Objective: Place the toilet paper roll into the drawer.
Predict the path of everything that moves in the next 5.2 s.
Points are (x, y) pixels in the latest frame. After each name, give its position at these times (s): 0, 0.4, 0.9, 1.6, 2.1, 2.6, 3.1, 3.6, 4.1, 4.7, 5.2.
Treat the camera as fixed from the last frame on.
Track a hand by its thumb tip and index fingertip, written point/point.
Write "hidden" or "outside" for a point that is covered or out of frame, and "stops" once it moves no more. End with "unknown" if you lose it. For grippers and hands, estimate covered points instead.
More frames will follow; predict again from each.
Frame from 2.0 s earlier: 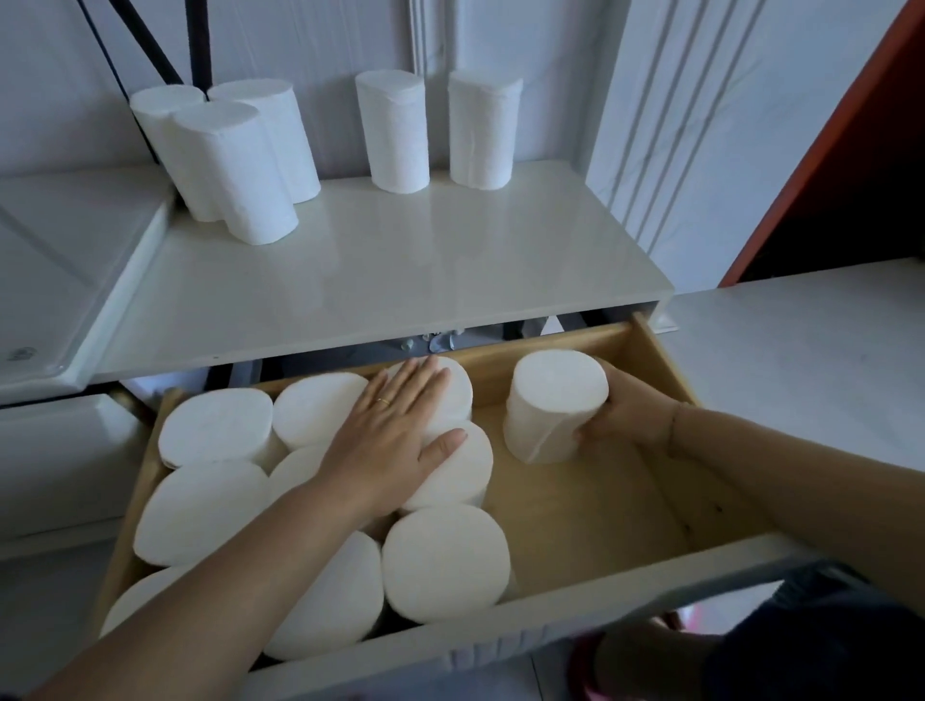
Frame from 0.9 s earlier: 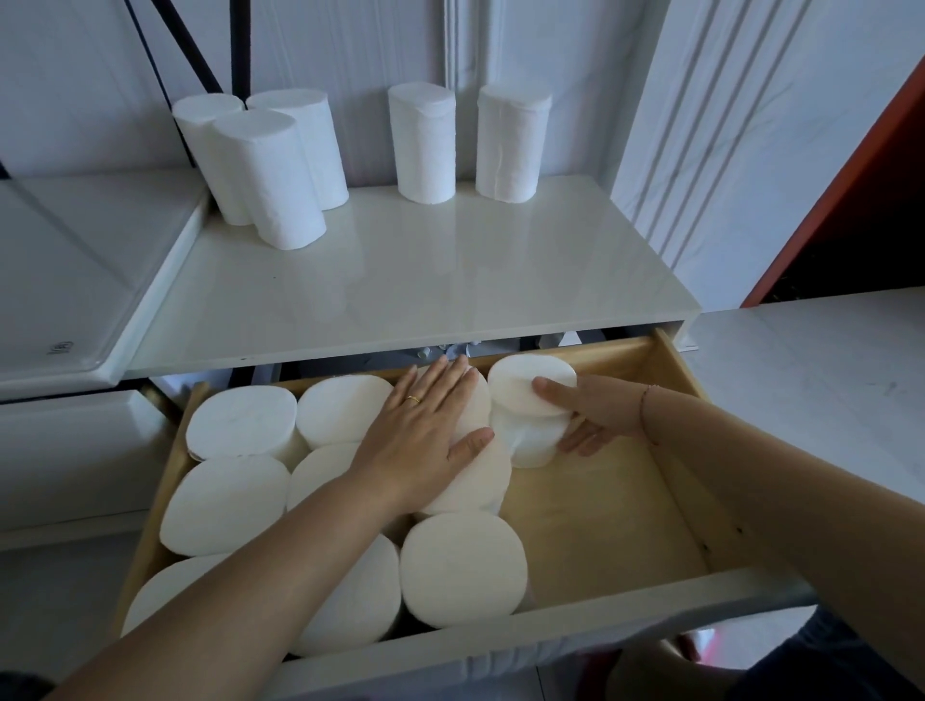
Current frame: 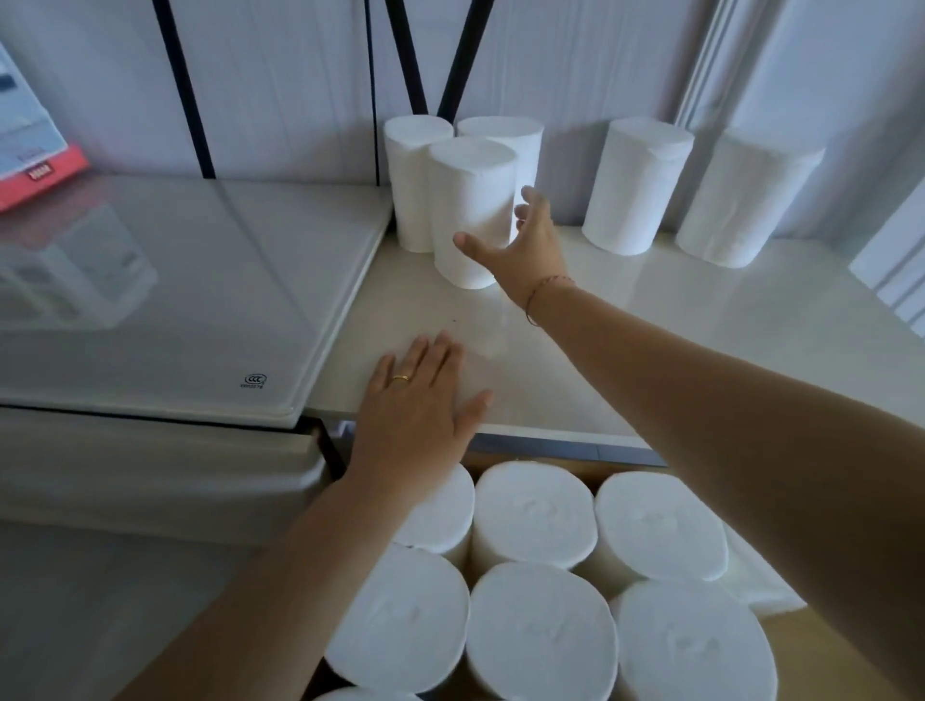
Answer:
white toilet paper roll: (471, 211) (472, 215) (710, 369) outside (849, 690) (810, 661) (819, 657) stops
white toilet paper roll: (747, 199) (747, 199) (747, 199) (747, 199) (747, 199) (747, 199) (747, 199) (745, 196) (779, 247) outside outside
left hand: (486, 387)/(455, 333) (482, 390)/(456, 337) (605, 455)/(559, 361) outside/(893, 574) (855, 655)/(809, 534) (828, 635)/(814, 536) (745, 419)/(703, 342) (722, 373)/(691, 313) (717, 377)/(681, 325) outside outside
right hand: (455, 234)/(524, 190) (449, 212)/(503, 180) (689, 398)/(730, 302) outside/(909, 588) (861, 690)/(802, 590) (810, 608)/(785, 574) (807, 304)/(851, 284) (733, 195)/(795, 178) (755, 247)/(781, 206) outside outside

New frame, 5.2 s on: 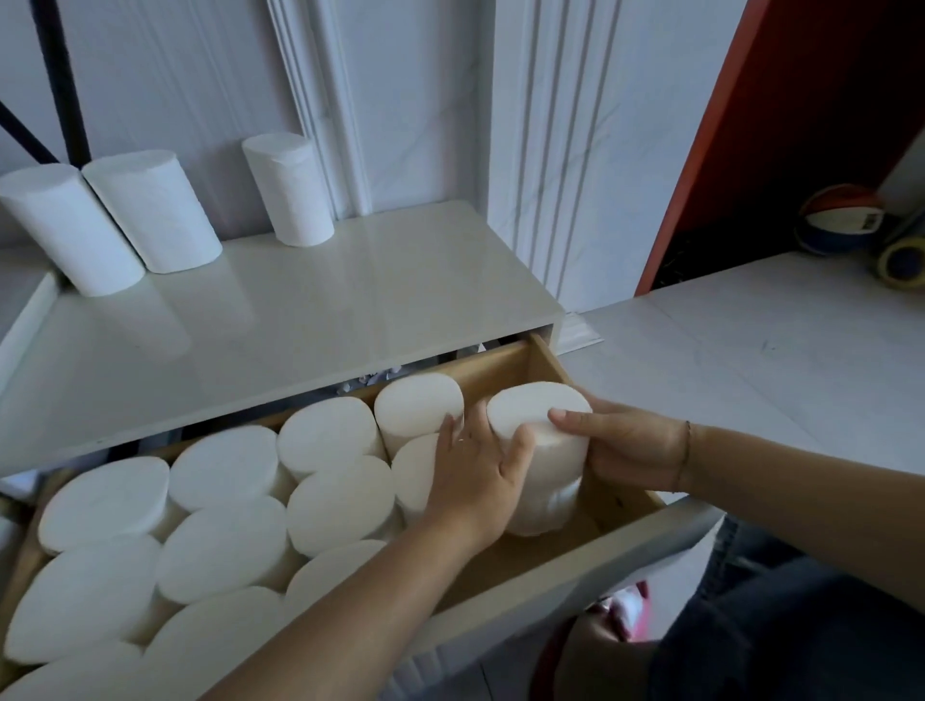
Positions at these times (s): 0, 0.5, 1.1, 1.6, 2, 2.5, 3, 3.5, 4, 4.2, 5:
white toilet paper roll: (541, 455) (547, 505) (510, 551) (476, 568) stops
white toilet paper roll: (291, 189) (291, 189) (291, 189) (291, 189) (291, 189) (291, 189) (292, 196) (411, 288) (519, 353) (509, 371) (503, 407)
left hand: (522, 420)/(496, 391) (476, 446)/(460, 392) (454, 465)/(425, 392) (440, 473)/(420, 399) (325, 354)/(306, 308) (302, 336)/(288, 300) (300, 337)/(289, 301) (372, 260)/(365, 243) (513, 312)/(485, 299) (507, 342)/(473, 323) (460, 403)/(461, 358)
right hand: (548, 419)/(515, 403) (554, 490)/(523, 469) (513, 541)/(499, 527) (473, 538)/(489, 541) (407, 291)/(432, 296) (277, 198)/(331, 171) (273, 197)/(312, 163) (421, 307)/(409, 236) (519, 300)/(501, 305) (510, 321)/(501, 319) (513, 378)/(505, 356)

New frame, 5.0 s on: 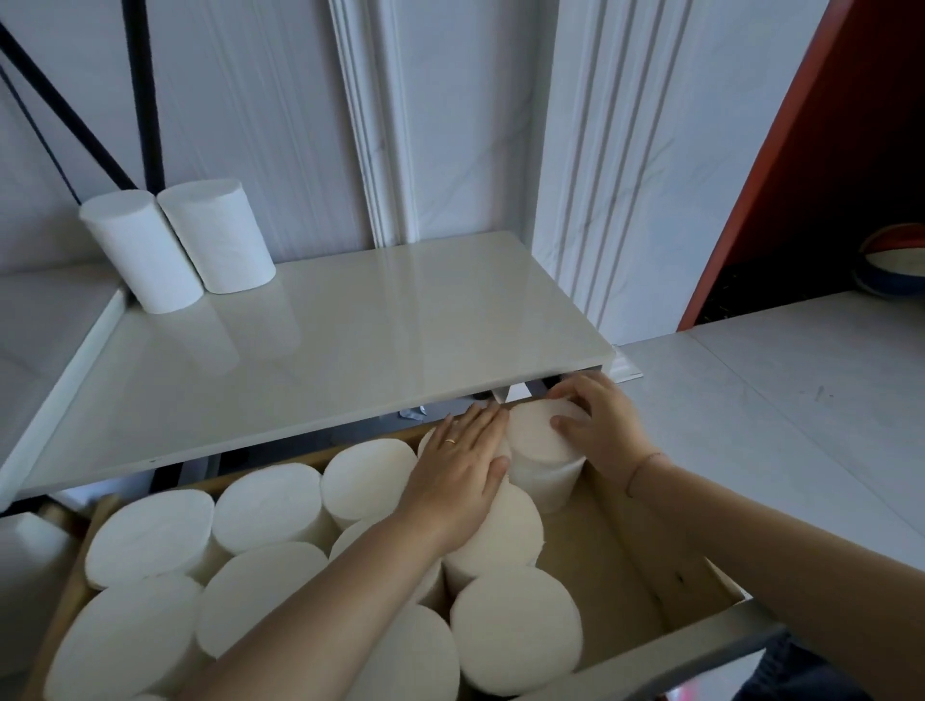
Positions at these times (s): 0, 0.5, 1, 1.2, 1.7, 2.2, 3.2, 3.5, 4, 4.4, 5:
white toilet paper roll: (218, 236) (218, 236) (218, 236) (217, 234) (247, 268) (441, 352) (594, 508) (591, 506) (574, 509) stops
left hand: (504, 445)/(507, 397) (250, 384)/(241, 342) (240, 375)/(233, 337) (236, 376)/(234, 336) (223, 364)/(213, 332) (414, 280)/(427, 284) (584, 484)/(556, 425) (578, 481)/(549, 419) (469, 454)/(445, 388) (232, 385)/(211, 338) (204, 373)/(185, 338)
right hand: (558, 420)/(550, 396) (315, 311)/(338, 278) (220, 260)/(268, 221) (206, 245)/(250, 210) (229, 287)/(258, 241) (443, 317)/(430, 303) (604, 496)/(582, 456) (592, 485)/(583, 452) (546, 434)/(549, 396) (292, 355)/(316, 315) (132, 283)/(181, 233)

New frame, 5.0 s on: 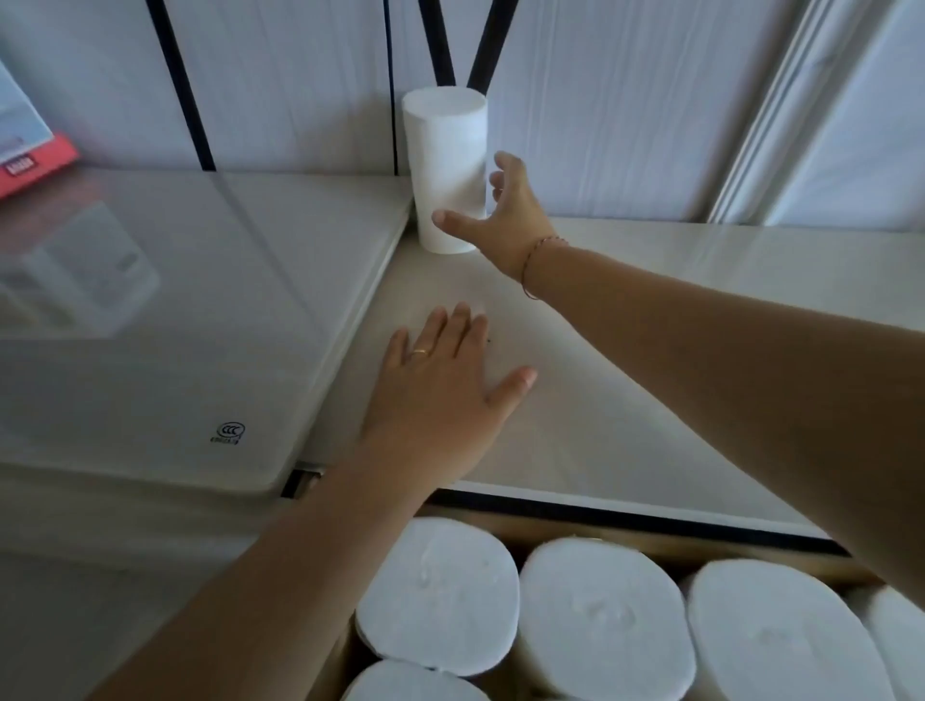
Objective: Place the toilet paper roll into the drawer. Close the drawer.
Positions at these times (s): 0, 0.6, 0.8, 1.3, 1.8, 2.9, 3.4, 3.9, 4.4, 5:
white toilet paper roll: (893, 636) (893, 636) (893, 636) (893, 636) (893, 636) (893, 636) (893, 636) (893, 636) (898, 553) hidden
white toilet paper roll: (447, 168) (446, 183) (450, 226) (876, 501) hidden outside outside outside outside hidden
wooden drawer with white front: (679, 650) (679, 650) (679, 650) (679, 650) (679, 650) (679, 650) (679, 650) outside (704, 641) (669, 521)
left hand: (523, 365)/(483, 300) (504, 341)/(441, 275) (486, 306)/(403, 242) (905, 380)/(773, 351) unknown
right hand: (438, 211)/(497, 155) (429, 192)/(481, 160) (447, 245)/(490, 195) outside/(773, 343) unknown

